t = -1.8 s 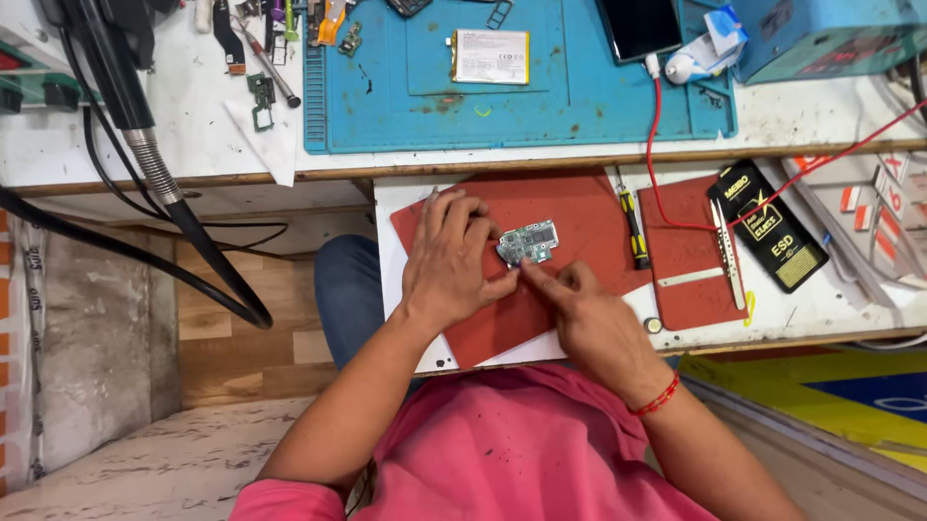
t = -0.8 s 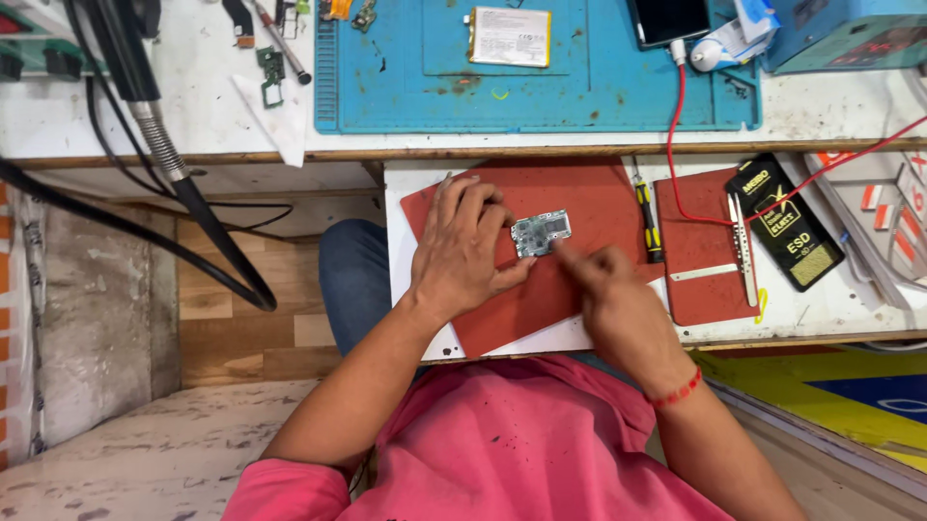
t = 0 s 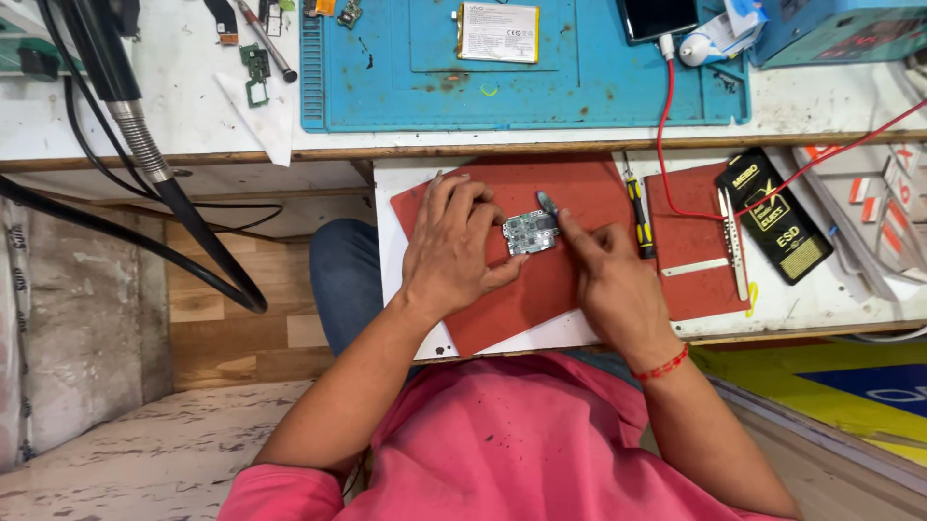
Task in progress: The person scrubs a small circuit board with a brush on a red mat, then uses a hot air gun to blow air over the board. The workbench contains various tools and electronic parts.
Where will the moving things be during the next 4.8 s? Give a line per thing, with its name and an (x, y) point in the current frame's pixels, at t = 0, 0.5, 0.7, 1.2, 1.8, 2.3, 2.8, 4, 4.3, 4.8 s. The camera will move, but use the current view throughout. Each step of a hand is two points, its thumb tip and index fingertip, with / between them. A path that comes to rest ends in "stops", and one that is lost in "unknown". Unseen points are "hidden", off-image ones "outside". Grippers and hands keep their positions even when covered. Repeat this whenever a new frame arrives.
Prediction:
small cleaning brush: (552, 210) (554, 215) (566, 208) (532, 223) (549, 236) (557, 211) (562, 207) (544, 223) (544, 213) (542, 221)

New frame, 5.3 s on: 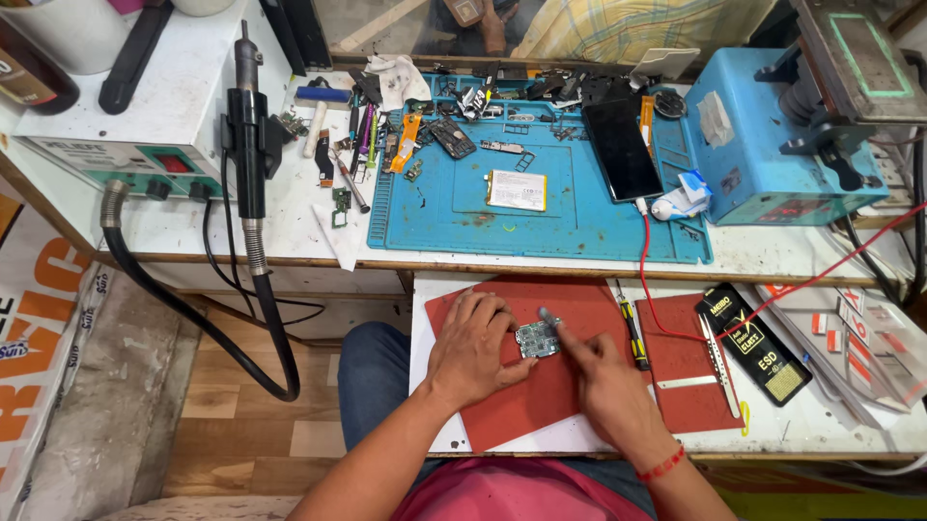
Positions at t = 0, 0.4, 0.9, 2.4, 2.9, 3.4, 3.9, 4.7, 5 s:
small cleaning brush: (550, 320) (536, 350) (538, 339) (558, 346) (552, 308) (553, 314) (550, 337) (554, 319) (549, 327)
left hand: (532, 365)/(509, 331) (528, 363)/(510, 327) (531, 357)/(515, 319) stops
right hand: (585, 378)/(555, 337) (579, 383)/(548, 342) (583, 375)/(552, 335) (598, 403)/(564, 351) (582, 383)/(564, 331) (581, 392)/(558, 346) (592, 385)/(556, 336) (592, 367)/(561, 324) (591, 379)/(557, 336)

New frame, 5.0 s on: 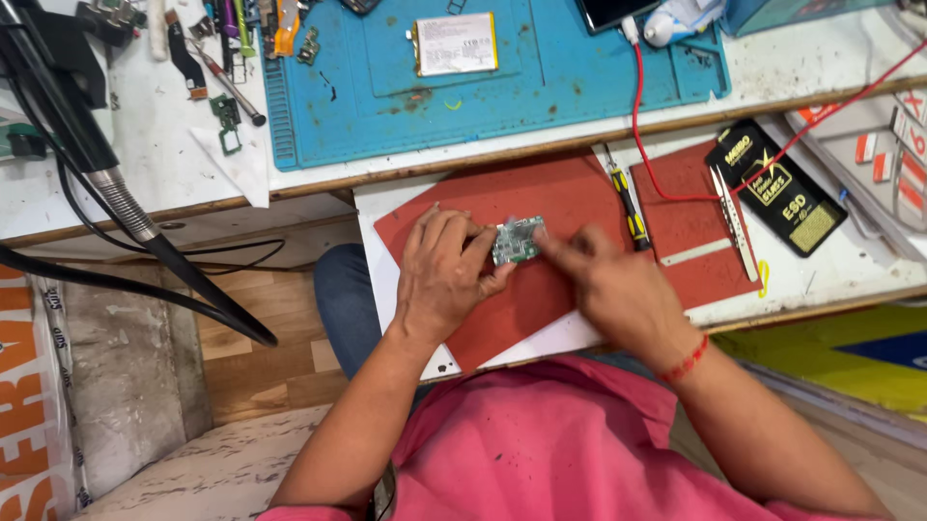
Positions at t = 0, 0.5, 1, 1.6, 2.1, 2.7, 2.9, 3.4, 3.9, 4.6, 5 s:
small cleaning brush: (527, 232) (519, 261) (522, 262) (543, 235) (536, 235) (539, 236) (546, 217) (546, 228) (531, 235) (541, 222) (511, 263)
right hand: (583, 279)/(538, 239) (579, 294)/(536, 246) (573, 296)/(534, 249) (581, 287)/(548, 242) (584, 283)/(548, 236) (585, 295)/(544, 247) (581, 288)/(547, 242) (587, 292)/(556, 249) (577, 290)/(537, 248) (587, 284)/(544, 242) (573, 294)/(527, 252)

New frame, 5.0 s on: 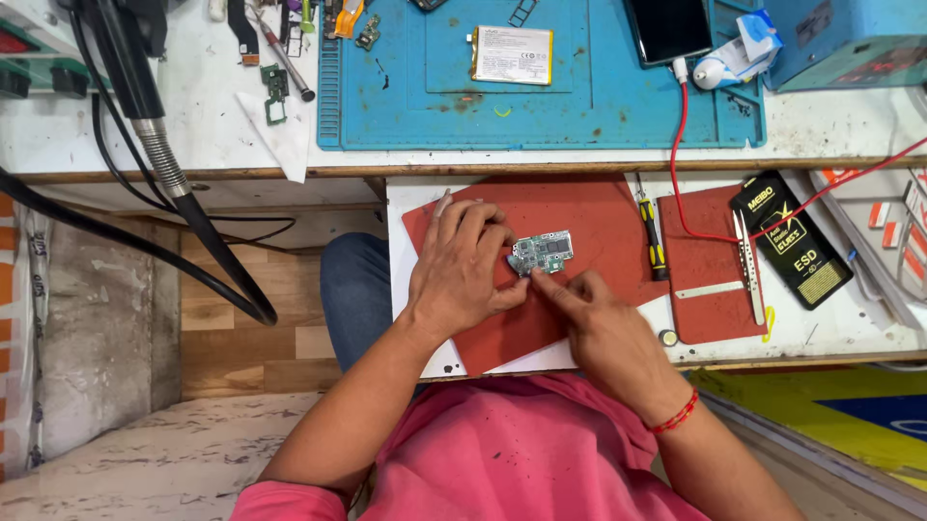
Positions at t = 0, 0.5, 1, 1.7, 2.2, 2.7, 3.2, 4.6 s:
small cleaning brush: (526, 269) (526, 269) (528, 270) (534, 266) (534, 264) (531, 256) (518, 258) (547, 260)

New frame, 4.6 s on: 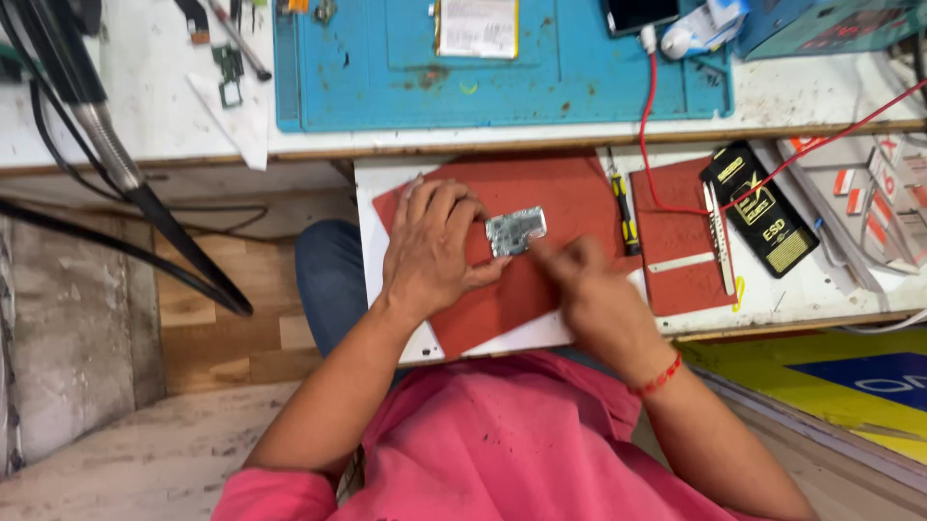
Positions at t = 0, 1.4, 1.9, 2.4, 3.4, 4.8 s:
small cleaning brush: (524, 239) (534, 217) (536, 218) (538, 211) (533, 209) (539, 217)
right hand: (570, 285)/(530, 242) (572, 269)/(540, 222) (571, 278)/(535, 231) (569, 278)/(538, 231) (564, 274)/(536, 230) (574, 281)/(543, 239)

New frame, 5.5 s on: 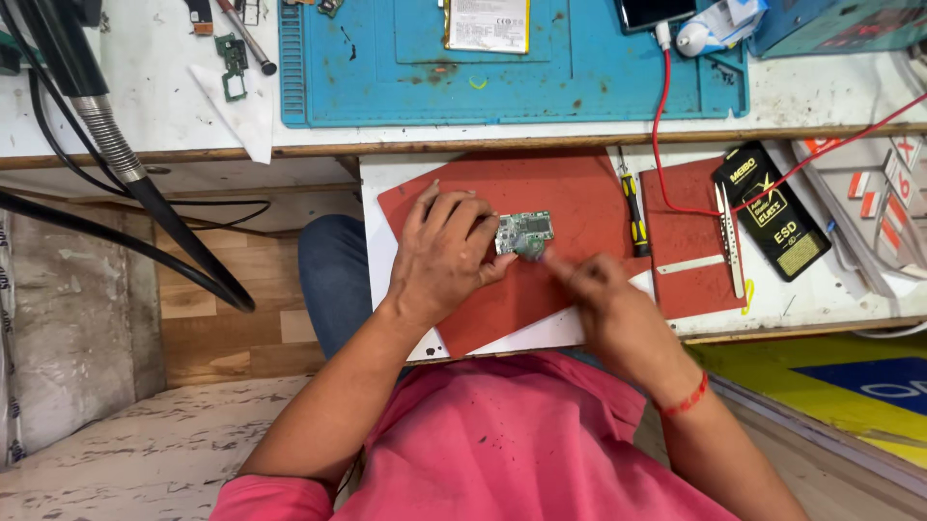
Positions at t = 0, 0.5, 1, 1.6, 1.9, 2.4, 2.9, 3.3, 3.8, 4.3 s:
small cleaning brush: (537, 253) (524, 251) (517, 255) (544, 220) (554, 220) (550, 206) (532, 206) (539, 213) (534, 211) (546, 202)
right hand: (581, 293)/(549, 249) (570, 285)/(537, 242) (572, 292)/(538, 241) (571, 275)/(549, 229) (581, 283)/(553, 240) (576, 273)/(547, 230) (572, 269)/(538, 228) (579, 266)/(547, 217) (569, 267)/(542, 222) (572, 278)/(543, 227)

